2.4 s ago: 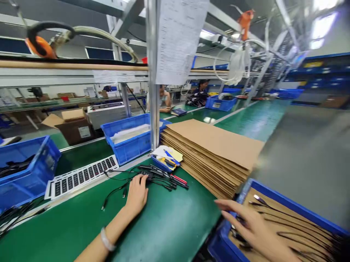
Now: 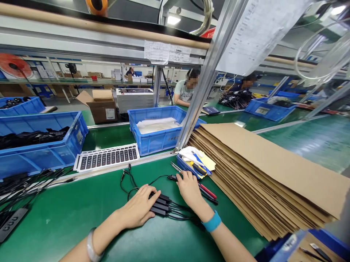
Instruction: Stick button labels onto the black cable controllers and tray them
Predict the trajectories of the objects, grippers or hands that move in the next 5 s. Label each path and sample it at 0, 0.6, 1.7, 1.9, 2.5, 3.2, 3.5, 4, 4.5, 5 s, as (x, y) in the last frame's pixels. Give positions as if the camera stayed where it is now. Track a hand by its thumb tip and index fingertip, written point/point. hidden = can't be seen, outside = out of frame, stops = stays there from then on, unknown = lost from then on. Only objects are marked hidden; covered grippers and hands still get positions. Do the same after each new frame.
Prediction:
bunch of black cable controllers: (160, 205) (163, 205) outside outside outside outside stops
left hand: (153, 214)/(163, 193) (149, 212)/(161, 193) (190, 212)/(204, 220) (220, 230)/(226, 235) outside outside outside outside outside outside
right hand: (177, 181)/(171, 178) (173, 200)/(158, 183) outside outside outside unknown

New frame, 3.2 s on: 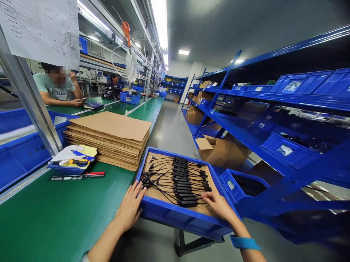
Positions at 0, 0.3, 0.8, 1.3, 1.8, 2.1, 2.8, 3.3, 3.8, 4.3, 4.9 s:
right hand: (202, 196)/(199, 197) (205, 203)/(198, 200) (202, 197)/(197, 198) (199, 193)/(195, 192) (196, 184)/(190, 181) (196, 183)/(191, 182) (193, 176)/(187, 171) (188, 171)/(188, 170) (184, 165)/(184, 161) (197, 207)/(186, 186) (208, 205)/(200, 202)

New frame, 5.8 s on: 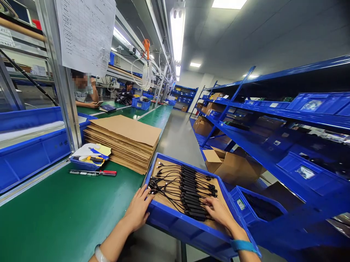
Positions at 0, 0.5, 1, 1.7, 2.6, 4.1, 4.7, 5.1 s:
yellow sticky note: (104, 151) (104, 151) (104, 151) (104, 151) (104, 151) (102, 151) outside (12, 261)
left hand: (144, 216)/(154, 197) (145, 216)/(155, 197) (146, 218)/(155, 197) (145, 218)/(155, 198) (145, 220)/(155, 198) outside outside/(23, 255) outside
right hand: (207, 206)/(202, 204) (205, 199)/(199, 194) (204, 196)/(200, 195) (201, 188)/(197, 184) (197, 175)/(192, 169) (107, 146)/(109, 148) (43, 230)/(38, 233) (90, 162)/(90, 165)

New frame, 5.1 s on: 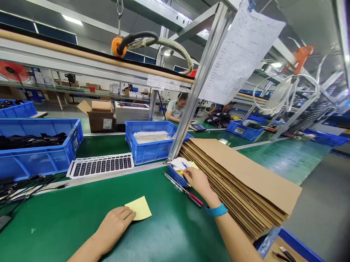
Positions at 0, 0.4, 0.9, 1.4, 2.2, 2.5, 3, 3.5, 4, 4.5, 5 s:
yellow sticky note: (139, 209) (138, 209) (136, 210) (132, 208) (137, 207) stops
clear and black pen: (173, 182) (172, 179) (160, 184) (139, 212) (145, 186) (147, 188) (145, 193) stops
left hand: (129, 215)/(137, 214) (129, 224)/(134, 222) (131, 222)/(134, 214) (142, 252)/(143, 226) outside/(147, 222) outside/(147, 221) outside/(147, 218) unknown
right hand: (185, 172)/(183, 175) (170, 181)/(168, 180) (160, 184)/(158, 182) (137, 199)/(138, 204) (135, 186)/(135, 192) (134, 197)/(137, 197) (133, 201)/(138, 202) (133, 200)/(139, 201) stops

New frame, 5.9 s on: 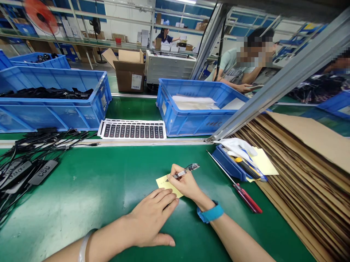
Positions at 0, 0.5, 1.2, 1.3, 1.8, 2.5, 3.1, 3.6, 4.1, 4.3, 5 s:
clear and black pen: (183, 172) (184, 171) (185, 172) (185, 172) (185, 172) (184, 172) (185, 170) (188, 171) stops
right hand: (168, 176)/(175, 179) (169, 174)/(177, 178) (171, 174)/(179, 178) (170, 174)/(178, 178) (170, 174)/(178, 178) (170, 175)/(178, 179) (171, 174)/(178, 177) (172, 172)/(180, 177) stops

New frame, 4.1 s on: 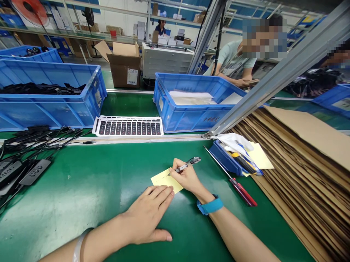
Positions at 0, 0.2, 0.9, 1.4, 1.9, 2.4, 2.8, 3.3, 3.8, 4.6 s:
clear and black pen: (185, 166) (185, 165) (186, 165) (184, 171) (182, 174) (182, 173) (183, 173) (188, 169) (186, 171) (196, 163)
left hand: (175, 243)/(177, 194) (175, 243)/(177, 194) (175, 243)/(176, 195) (175, 239)/(172, 194) (176, 239)/(173, 195) (176, 240)/(172, 195) (176, 239)/(173, 195) (176, 239)/(172, 195) (176, 239)/(172, 195) (175, 238)/(171, 191)
right hand: (170, 169)/(178, 173) (170, 169)/(178, 173) (171, 168)/(179, 172) (169, 175)/(176, 179) (167, 180)/(174, 182) (168, 179)/(175, 181) (169, 178)/(176, 180) (172, 174)/(180, 177) (171, 178)/(180, 179) (179, 168)/(187, 172)

